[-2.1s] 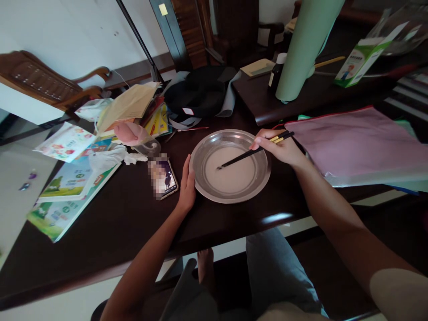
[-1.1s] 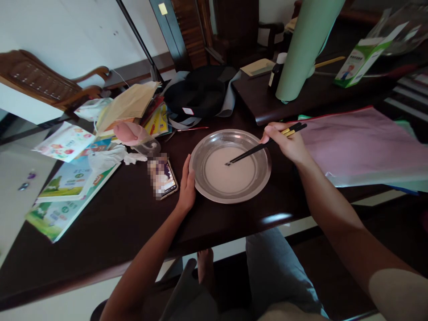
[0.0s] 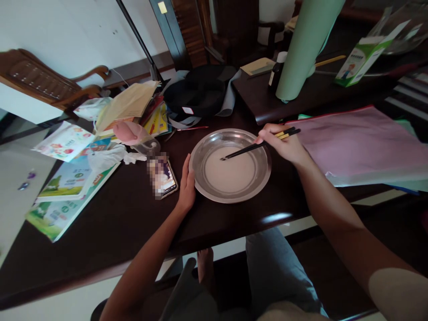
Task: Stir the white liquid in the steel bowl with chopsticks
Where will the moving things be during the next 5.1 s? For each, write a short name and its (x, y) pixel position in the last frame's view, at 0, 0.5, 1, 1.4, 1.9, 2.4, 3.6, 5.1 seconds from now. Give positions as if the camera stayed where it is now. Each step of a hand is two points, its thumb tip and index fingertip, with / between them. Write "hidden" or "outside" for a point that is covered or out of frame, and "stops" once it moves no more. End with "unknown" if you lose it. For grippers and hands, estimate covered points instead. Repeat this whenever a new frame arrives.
pair of black and gold chopsticks: (261, 144) (271, 143) (267, 146) (267, 146) (258, 150) (259, 146) (256, 148) (269, 144)

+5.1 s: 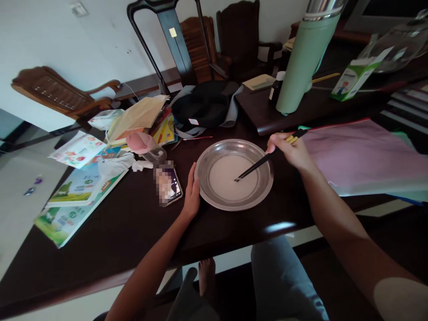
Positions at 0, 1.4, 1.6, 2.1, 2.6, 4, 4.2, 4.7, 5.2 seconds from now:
pair of black and gold chopsticks: (272, 154) (267, 152) (267, 159) (260, 160) (267, 153) (264, 161) (267, 153) (274, 153) (271, 157)
right hand: (269, 137)/(267, 153) (266, 140)/(265, 153) (264, 143)/(264, 157) (260, 147)/(259, 157) (266, 140)/(264, 153) (262, 146)/(262, 158) (265, 141)/(264, 154) stops

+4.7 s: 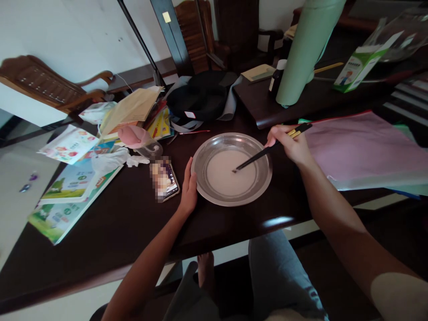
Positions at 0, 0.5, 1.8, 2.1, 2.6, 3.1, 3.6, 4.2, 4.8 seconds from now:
pair of black and gold chopsticks: (273, 147) (270, 151) (266, 153) (272, 147) (270, 151) (261, 155) (256, 153) (272, 150) (258, 154)
right hand: (268, 131)/(267, 148) (266, 133)/(265, 150) (263, 138)/(262, 152) (267, 133)/(266, 148) (266, 134)/(264, 150) (260, 140)/(259, 153) (258, 142)/(257, 152) (267, 133)/(265, 150) (258, 143)/(257, 153)

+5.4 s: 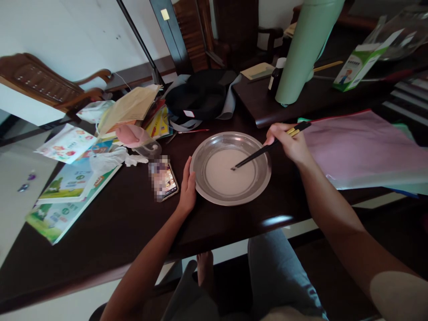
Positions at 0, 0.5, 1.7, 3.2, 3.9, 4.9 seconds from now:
pair of black and gold chopsticks: (272, 145) (267, 152) (265, 152) (270, 149) (267, 146) (262, 153)
right hand: (267, 130)/(266, 147) (264, 133)/(263, 149) (264, 134)/(262, 149) (265, 132)/(263, 148) (265, 132)/(263, 147) (261, 138)/(260, 152)

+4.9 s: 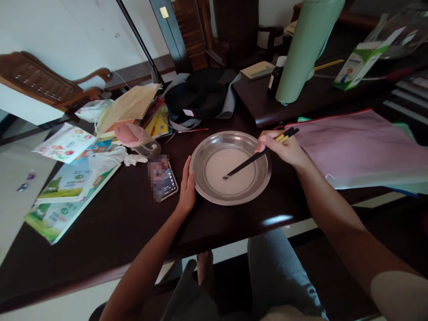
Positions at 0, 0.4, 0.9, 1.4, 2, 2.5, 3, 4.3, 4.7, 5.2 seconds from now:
pair of black and gold chopsticks: (262, 152) (263, 153) (256, 153) (259, 148) (269, 149) (260, 152) (259, 150) (268, 145) (269, 145) (273, 147)
right hand: (261, 137)/(260, 151) (261, 137)/(259, 152) (257, 142)/(255, 154) (259, 138)/(257, 150) (264, 132)/(263, 149) (259, 138)/(257, 152) (259, 138)/(257, 150) (265, 131)/(263, 146) (266, 131)/(264, 146) (268, 128)/(267, 146)

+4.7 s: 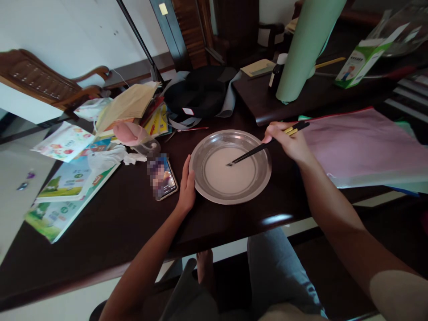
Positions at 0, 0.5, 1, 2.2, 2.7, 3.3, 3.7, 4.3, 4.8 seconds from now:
pair of black and gold chopsticks: (269, 144) (273, 146) (265, 151) (273, 145) (266, 149) (257, 148) (258, 151) (272, 143) (269, 147)
right hand: (266, 130)/(263, 145) (268, 127)/(267, 145) (262, 135)/(261, 150) (268, 127)/(266, 145) (263, 133)/(261, 149) (258, 138)/(257, 149) (258, 139)/(256, 151) (266, 128)/(265, 145) (265, 130)/(263, 147)

